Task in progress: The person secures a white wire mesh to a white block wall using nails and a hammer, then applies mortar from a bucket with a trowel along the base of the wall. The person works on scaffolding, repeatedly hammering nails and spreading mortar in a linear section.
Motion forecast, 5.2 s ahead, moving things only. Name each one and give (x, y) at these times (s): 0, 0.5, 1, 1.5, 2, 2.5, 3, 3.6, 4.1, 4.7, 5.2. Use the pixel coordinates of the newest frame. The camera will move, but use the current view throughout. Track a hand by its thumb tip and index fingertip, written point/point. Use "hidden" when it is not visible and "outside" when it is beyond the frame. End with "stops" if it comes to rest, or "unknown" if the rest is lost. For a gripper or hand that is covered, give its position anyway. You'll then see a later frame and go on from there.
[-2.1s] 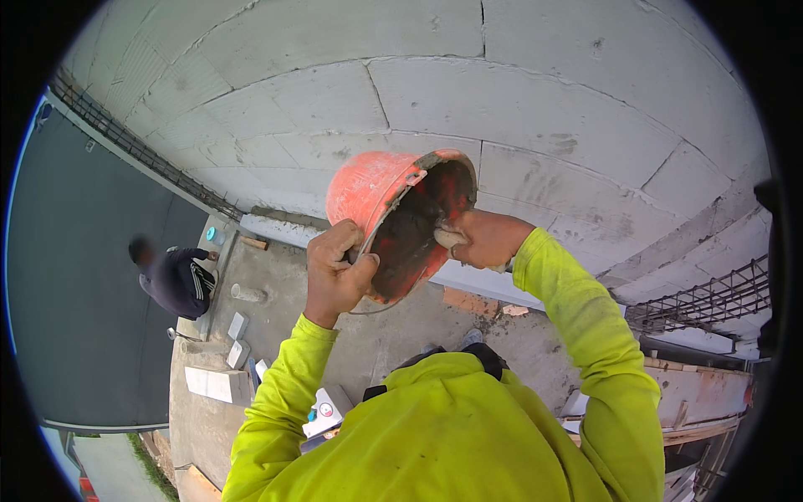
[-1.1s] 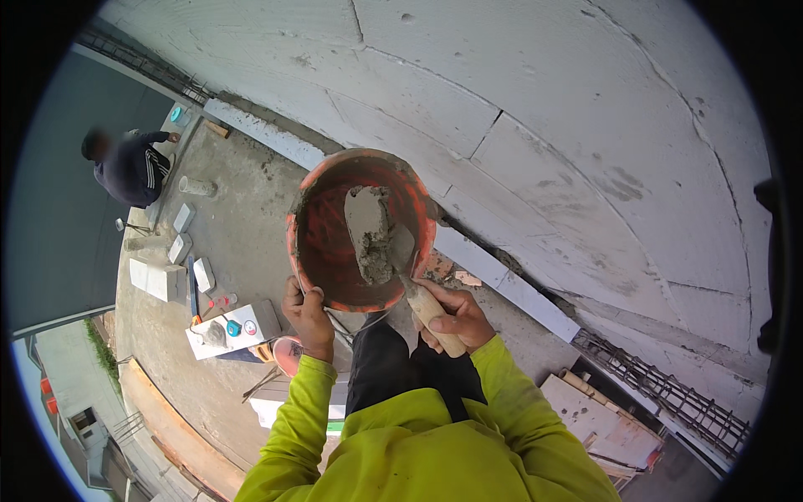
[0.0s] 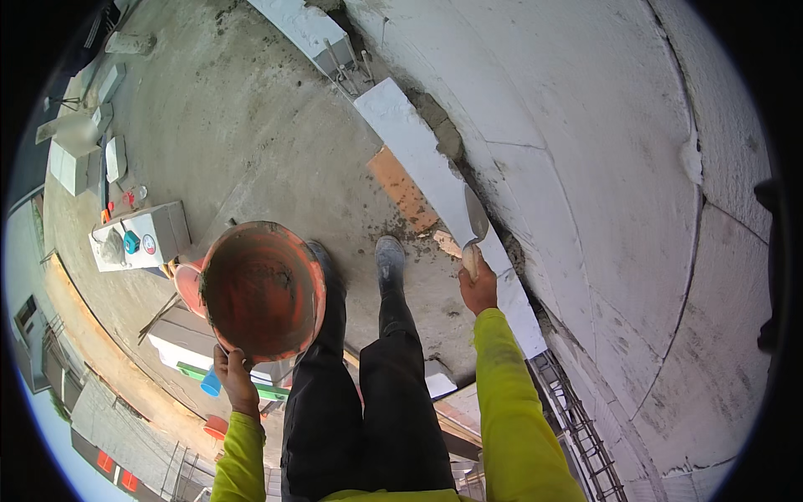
nearly empty orange mortar bucket: (262, 291) (273, 222) (257, 235) stops
wooden-handled trowel: (476, 236) (479, 285) (443, 283) (412, 285) (479, 319) (493, 341) (490, 336) (408, 281) (390, 302) (488, 223) (420, 264)
orange bucket full of mortar: hidden (372, 400) (372, 400) (372, 400) (372, 400) (375, 402) (371, 278) (380, 260) (394, 259) (377, 263) (388, 262)
left hand: (238, 349)/(236, 344) (257, 272)/(262, 268) (322, 329)/(313, 324) (384, 424)/(387, 425) (362, 431)/(366, 429) (363, 444)/(370, 450) (365, 325)/(374, 336) (338, 300)/(334, 290) (359, 302)/(357, 289) (348, 296)/(347, 280) (360, 289)/(360, 272)
right hand: (467, 267)/(480, 245) (479, 319)/(485, 300) (454, 314)/(455, 294) (434, 309)/(433, 290) (492, 342)/(492, 327) (500, 371)/(505, 359) (492, 363)/(500, 349) (416, 300)/(421, 287) (396, 321)/(399, 310) (484, 251)/(495, 231) (436, 289)/(430, 270)

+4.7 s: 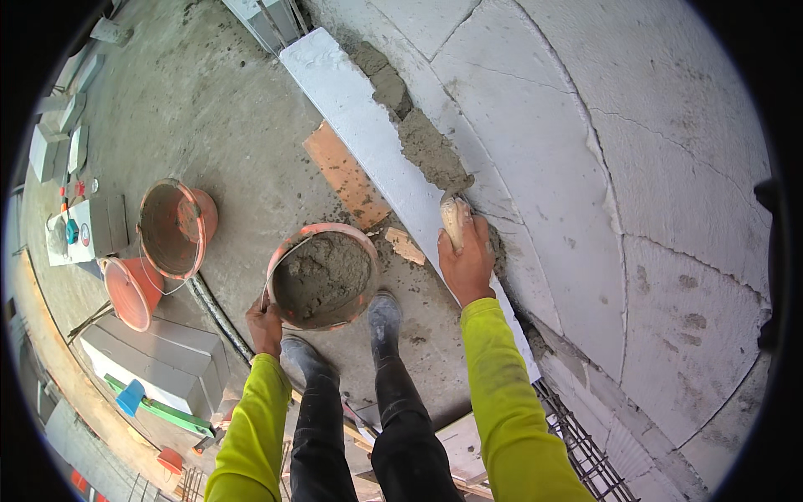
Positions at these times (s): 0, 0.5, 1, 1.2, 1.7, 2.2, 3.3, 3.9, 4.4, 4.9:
wooden-handled trowel: (449, 195) (362, 264) (339, 291) (324, 302) (420, 281) (432, 203) (397, 181) (398, 135) (385, 286) (363, 291)
left hand: (273, 308)/(274, 288) (284, 298)/(285, 275) (291, 295)/(290, 271) (283, 295)/(284, 272) (268, 287)/(270, 268) (270, 288)/(271, 270) (274, 288)/(275, 269) (278, 291)/(277, 270) (280, 286)/(280, 265) (287, 286)/(287, 266)
right hand: (446, 236)/(459, 206) (385, 300)/(377, 273) (343, 314)/(351, 295) (327, 325)/(333, 306) (420, 321)/(431, 292) (430, 255)/(437, 219) (394, 186)/(384, 188) (390, 161)/(407, 145) (401, 324)/(405, 296) (371, 328)/(373, 305)

